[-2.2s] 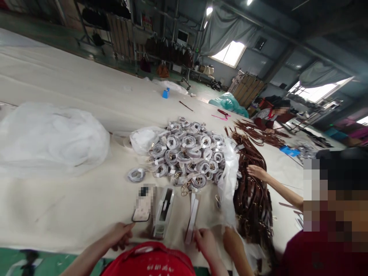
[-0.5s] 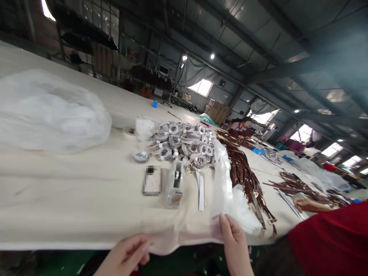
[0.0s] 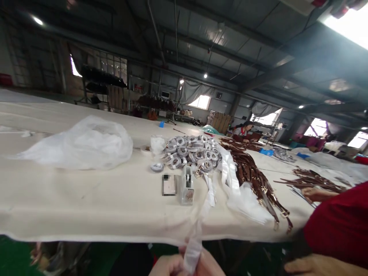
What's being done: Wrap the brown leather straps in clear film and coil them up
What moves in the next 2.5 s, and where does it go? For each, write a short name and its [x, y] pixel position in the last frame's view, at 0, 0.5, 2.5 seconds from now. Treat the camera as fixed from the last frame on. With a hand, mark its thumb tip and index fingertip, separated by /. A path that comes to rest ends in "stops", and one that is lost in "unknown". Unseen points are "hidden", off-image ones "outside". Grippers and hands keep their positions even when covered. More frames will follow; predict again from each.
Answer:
clear plastic film sleeve: [198, 226] [212, 227] [173, 238]

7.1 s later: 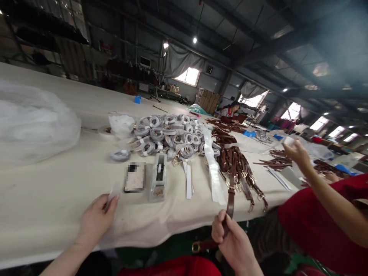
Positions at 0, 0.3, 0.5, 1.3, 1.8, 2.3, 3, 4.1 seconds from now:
clear plastic film sleeve: [113, 196] outside outside outside outside outside outside outside
brown leather strap with gold buckle: [231, 201] [209, 226] [206, 228] [199, 220] outside [202, 237] [209, 236] [211, 230]
left hand: [119, 203]/[115, 211] outside outside outside outside outside outside [152, 271]/outside
right hand: [227, 216]/[221, 218] [199, 247]/[183, 244] [191, 251]/[177, 254] [182, 252]/[185, 271] outside [184, 255]/[180, 251] [199, 253]/[193, 251] [169, 272]/[163, 265]

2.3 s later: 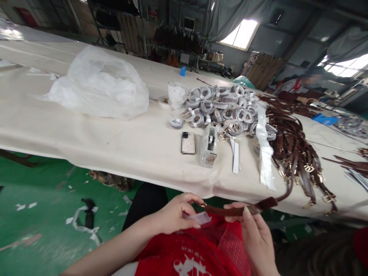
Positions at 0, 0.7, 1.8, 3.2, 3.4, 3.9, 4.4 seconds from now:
clear plastic film sleeve: [200, 219] [198, 219] [210, 217] [200, 223] stops
brown leather strap with gold buckle: [266, 205] [271, 207] [273, 203] [262, 210] [260, 207] [265, 212] [263, 212]
left hand: [202, 230]/[198, 227] [198, 227]/[197, 224] [216, 209]/[206, 226] [210, 211]/[199, 235] [211, 210]/[200, 233] [205, 211]/[199, 226] [210, 211]/[207, 228]
right hand: [244, 211]/[237, 206] [263, 216]/[253, 211] [225, 216]/[218, 209] [244, 206]/[228, 201] [241, 206]/[226, 200] [252, 210]/[236, 206] [249, 210]/[232, 205]

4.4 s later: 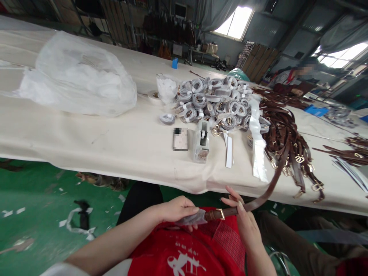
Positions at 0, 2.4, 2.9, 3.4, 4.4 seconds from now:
clear plastic film sleeve: [193, 219] [202, 216] [225, 208] [263, 199] [226, 209]
brown leather strap with gold buckle: [253, 205] [225, 205] [239, 205] [272, 189] [255, 188]
left hand: [200, 209]/[198, 225] [206, 208]/[199, 222] [229, 200]/[218, 217] [282, 181]/[258, 199] [263, 173]/[250, 189]
right hand: [239, 204]/[224, 200] [213, 202]/[203, 198] [242, 198]/[231, 188] [286, 173]/[255, 163] [336, 193]/[297, 172]

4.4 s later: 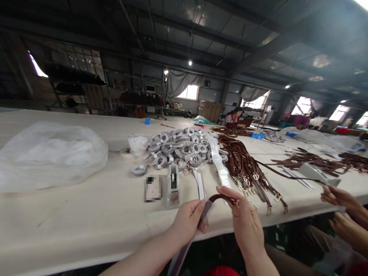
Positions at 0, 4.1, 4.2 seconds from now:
clear plastic film sleeve: [187, 245] [157, 221] [160, 227]
brown leather strap with gold buckle: [204, 213] [164, 218] [166, 225]
left hand: [206, 198]/[206, 217] [165, 207]/[167, 208] [169, 216]/[170, 214]

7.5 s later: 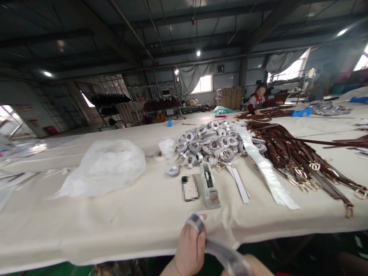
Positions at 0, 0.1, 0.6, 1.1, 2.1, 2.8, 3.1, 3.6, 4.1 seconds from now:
clear plastic film sleeve: [210, 244] [227, 244] [216, 257] [207, 240] [187, 218] [219, 251] outside [213, 270] [231, 274]
brown leather strap with gold buckle: [210, 244] [227, 244] [216, 257] [207, 240] [187, 218] [219, 251] outside [213, 270] [231, 274]
left hand: [205, 236]/[207, 220] [216, 259]/[219, 248] [204, 232]/[215, 261] [206, 239]/[204, 220] [167, 197]/[183, 197] [230, 261]/[221, 259] [219, 248]/outside [204, 233]/[218, 262] [212, 237]/[224, 251]

